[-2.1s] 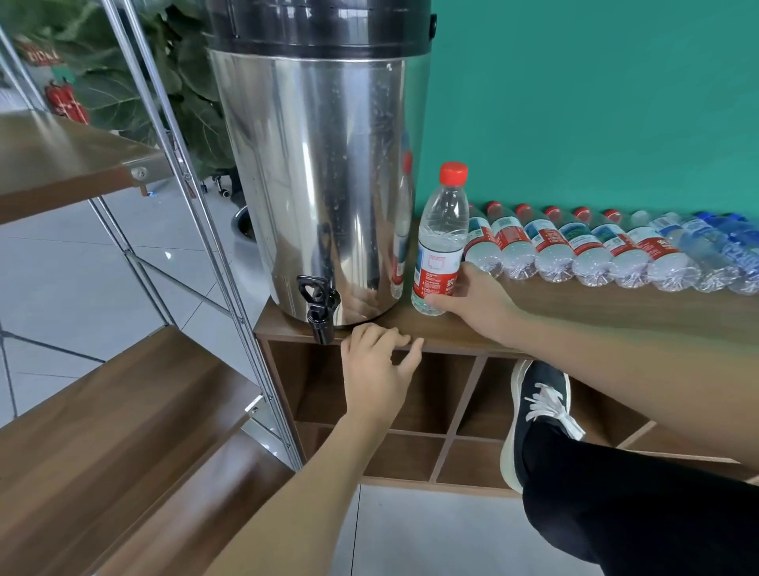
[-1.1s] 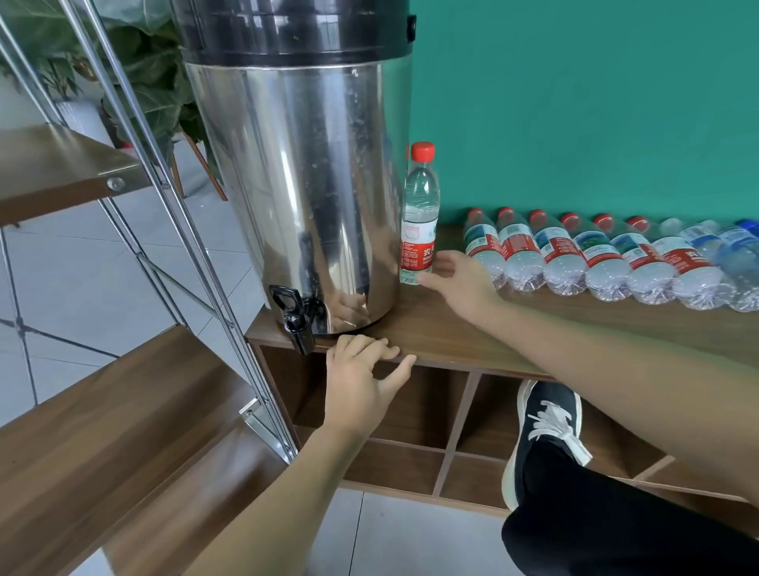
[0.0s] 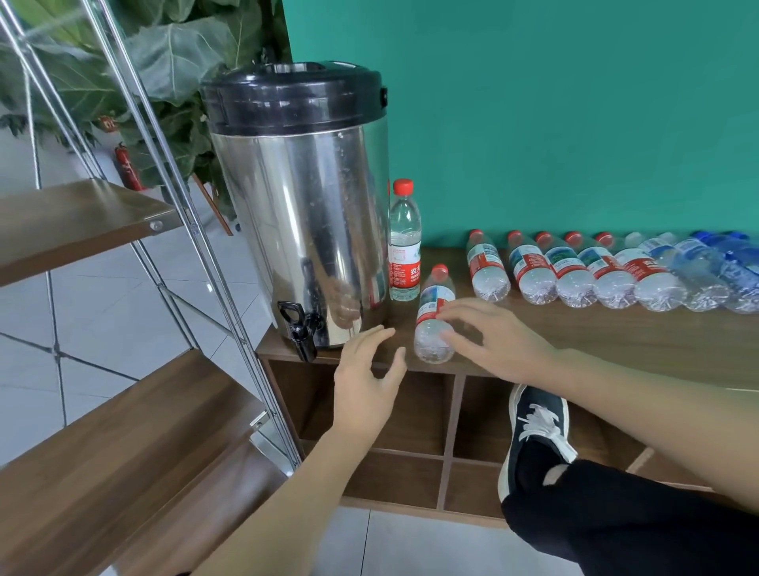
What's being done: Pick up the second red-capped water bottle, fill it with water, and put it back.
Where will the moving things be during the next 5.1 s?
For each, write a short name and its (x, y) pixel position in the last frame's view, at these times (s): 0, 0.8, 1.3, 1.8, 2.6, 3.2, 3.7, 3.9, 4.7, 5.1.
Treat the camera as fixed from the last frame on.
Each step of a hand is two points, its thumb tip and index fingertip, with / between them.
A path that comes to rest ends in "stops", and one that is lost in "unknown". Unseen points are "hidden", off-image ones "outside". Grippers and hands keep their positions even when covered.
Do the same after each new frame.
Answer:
red-capped plastic water bottle: (435, 314) (435, 316) (387, 379) (321, 440) (310, 451) (312, 452) (313, 439) (316, 429) (311, 409) (308, 407)
red screw cap: (440, 272) (447, 265) (429, 305) (363, 379) (353, 396) (369, 365) (380, 350) stops
black dispenser tap lever: (292, 314) (292, 314) (292, 314) (292, 314) (292, 314) (292, 314) (292, 314) (292, 314) (294, 308) (295, 344)
left hand: (399, 353)/(391, 330) (450, 356)/(418, 324) (399, 428)/(366, 377) (366, 434)/(346, 391) (349, 450)/(337, 404) (346, 449)/(333, 404) (345, 432)/(320, 401) (343, 418)/(313, 392) (339, 391)/(303, 366) (337, 389)/(301, 362)
right hand: (444, 332)/(437, 317) (471, 319)/(474, 315) (408, 317)/(410, 325) (337, 390)/(358, 393) (345, 401)/(348, 402) (372, 380)/(356, 358) (375, 366)/(382, 339) (366, 357)/(372, 329) (289, 310)/(295, 309) (294, 353)/(291, 336)

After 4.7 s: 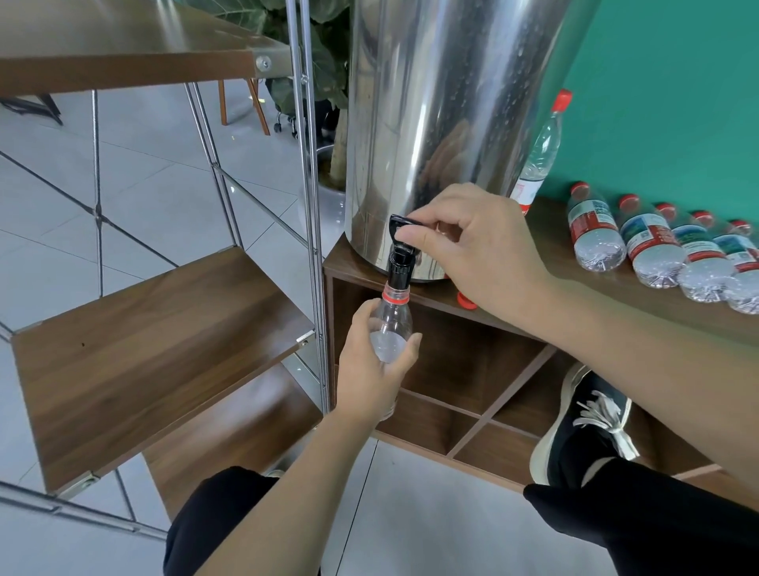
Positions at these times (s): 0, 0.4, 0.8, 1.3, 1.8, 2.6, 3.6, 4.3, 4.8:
black dispenser tap lever: (403, 229) (390, 272) stops
right hand: (405, 230)/(407, 230) (396, 284)/(393, 263) (442, 295)/(441, 277) (512, 239)/(524, 230) (505, 226)/(524, 202) (499, 227)/(518, 210) (459, 302)/(471, 291) stops

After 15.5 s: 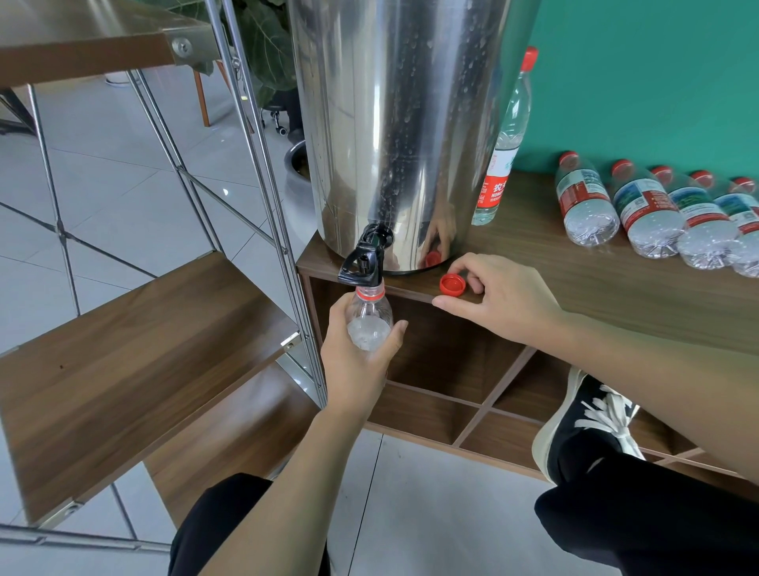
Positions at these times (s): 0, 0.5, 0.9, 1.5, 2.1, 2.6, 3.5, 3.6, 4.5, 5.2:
right hand: (438, 299)/(453, 281) (438, 299)/(453, 282) (439, 301)/(451, 282) (442, 298)/(454, 287) (442, 299)/(453, 284) (442, 300)/(453, 285) (441, 298)/(453, 282) (441, 299)/(453, 281) (446, 285)/(453, 258) (359, 289)/(366, 260)

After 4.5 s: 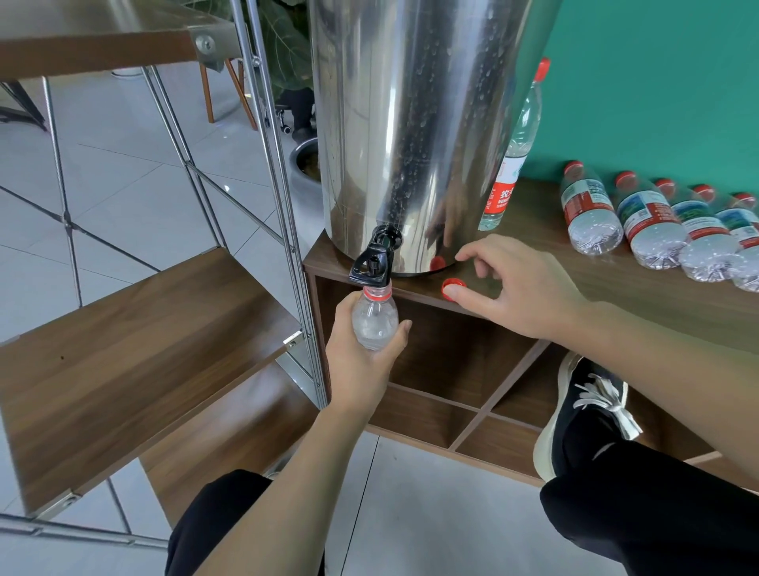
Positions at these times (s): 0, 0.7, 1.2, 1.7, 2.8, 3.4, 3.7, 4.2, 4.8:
red-capped plastic water bottle: (374, 334) (373, 333) (371, 334) (373, 333) (373, 333) (372, 333) (373, 334) (370, 338) (376, 358)
red screw cap: (453, 289) (453, 289) (453, 289) (453, 289) (453, 289) (453, 289) (453, 289) (451, 284) (409, 311)
black dispenser tap lever: (371, 267) (371, 267) (366, 266) (367, 265) (367, 260) (369, 230) (376, 217) stops
left hand: (408, 324)/(370, 291) (407, 320)/(369, 290) (404, 319)/(368, 292) (406, 318)/(370, 291) (407, 320)/(370, 289) (406, 319)/(368, 287) (407, 320)/(370, 289) (405, 329)/(366, 295) (414, 351)/(379, 311)
right hand: (450, 286)/(457, 260) (366, 288)/(372, 259) (368, 288)/(371, 257) (372, 285)/(374, 256) (370, 273)/(376, 254) (366, 235)/(386, 226) (418, 196)/(416, 222) (427, 294)/(450, 274) (398, 331)/(393, 287)

